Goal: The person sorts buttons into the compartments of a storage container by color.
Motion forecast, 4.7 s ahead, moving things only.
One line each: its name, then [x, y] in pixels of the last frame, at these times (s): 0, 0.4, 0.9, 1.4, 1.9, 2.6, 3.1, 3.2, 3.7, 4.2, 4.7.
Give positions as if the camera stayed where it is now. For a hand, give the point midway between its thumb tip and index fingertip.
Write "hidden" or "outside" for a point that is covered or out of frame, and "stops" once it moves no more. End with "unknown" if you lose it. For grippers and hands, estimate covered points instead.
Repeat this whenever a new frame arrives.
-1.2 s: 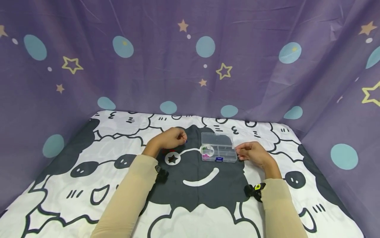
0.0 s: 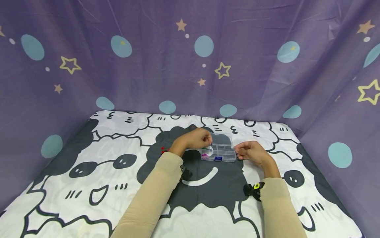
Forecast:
blue button: hidden [161, 156] hidden hidden hidden hidden hidden hidden [160, 155] [163, 150] [173, 146]
left hand: [206, 143] [208, 144] [203, 144] [192, 144] [173, 145] [157, 154] [155, 157] [155, 157] [154, 156] [157, 151] [167, 146]

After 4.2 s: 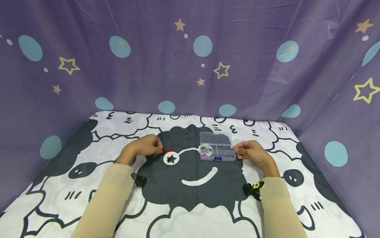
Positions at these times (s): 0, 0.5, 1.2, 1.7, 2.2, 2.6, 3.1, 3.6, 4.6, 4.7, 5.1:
blue button: [163, 150] [172, 146] [187, 143] [197, 144] [206, 143] [211, 144] [211, 149] stops
left hand: [156, 151] [166, 147] [182, 144] [191, 144] [200, 145] [205, 145] [203, 144] [190, 143] [163, 144] [162, 145] [160, 149]

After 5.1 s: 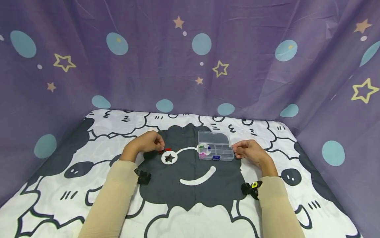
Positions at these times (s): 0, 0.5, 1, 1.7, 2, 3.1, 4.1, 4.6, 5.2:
dark brown button: [163, 150] [163, 151] [164, 149] [167, 145] [172, 140] [203, 137] [218, 144] [216, 148] [216, 148]
left hand: [158, 148] [158, 151] [159, 150] [161, 144] [167, 140] [197, 136] [213, 143] [207, 142] [188, 142]

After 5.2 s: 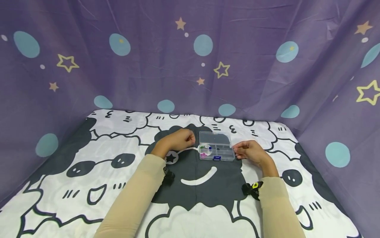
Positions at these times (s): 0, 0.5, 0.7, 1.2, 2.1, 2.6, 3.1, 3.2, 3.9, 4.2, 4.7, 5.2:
dark brown button: hidden hidden hidden [163, 153] [163, 153] [163, 153] [162, 151] [163, 149] [171, 146] [180, 144] [195, 143] [211, 143]
left hand: [189, 142] [172, 144] [165, 147] [157, 153] [156, 155] [156, 155] [156, 151] [156, 151] [166, 145] [176, 143] [190, 142] [205, 143]

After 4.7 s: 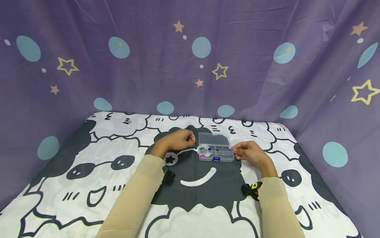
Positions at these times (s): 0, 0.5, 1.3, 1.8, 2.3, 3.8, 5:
dark brown button: [195, 143] [210, 144] [220, 146] [218, 150] stops
left hand: [190, 143] [204, 144] [213, 145] [209, 144] [200, 144] [158, 156] [159, 151]

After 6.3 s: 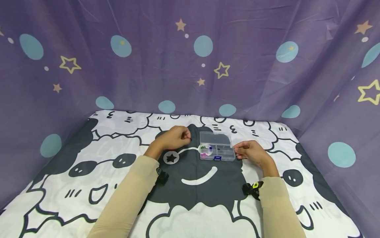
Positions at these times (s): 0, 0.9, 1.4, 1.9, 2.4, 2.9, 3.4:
dark brown button: [191, 140] [209, 141] [219, 143] [218, 149] stops
left hand: [185, 140] [203, 141] [212, 144] [214, 145] [208, 144] [192, 145] [176, 147]

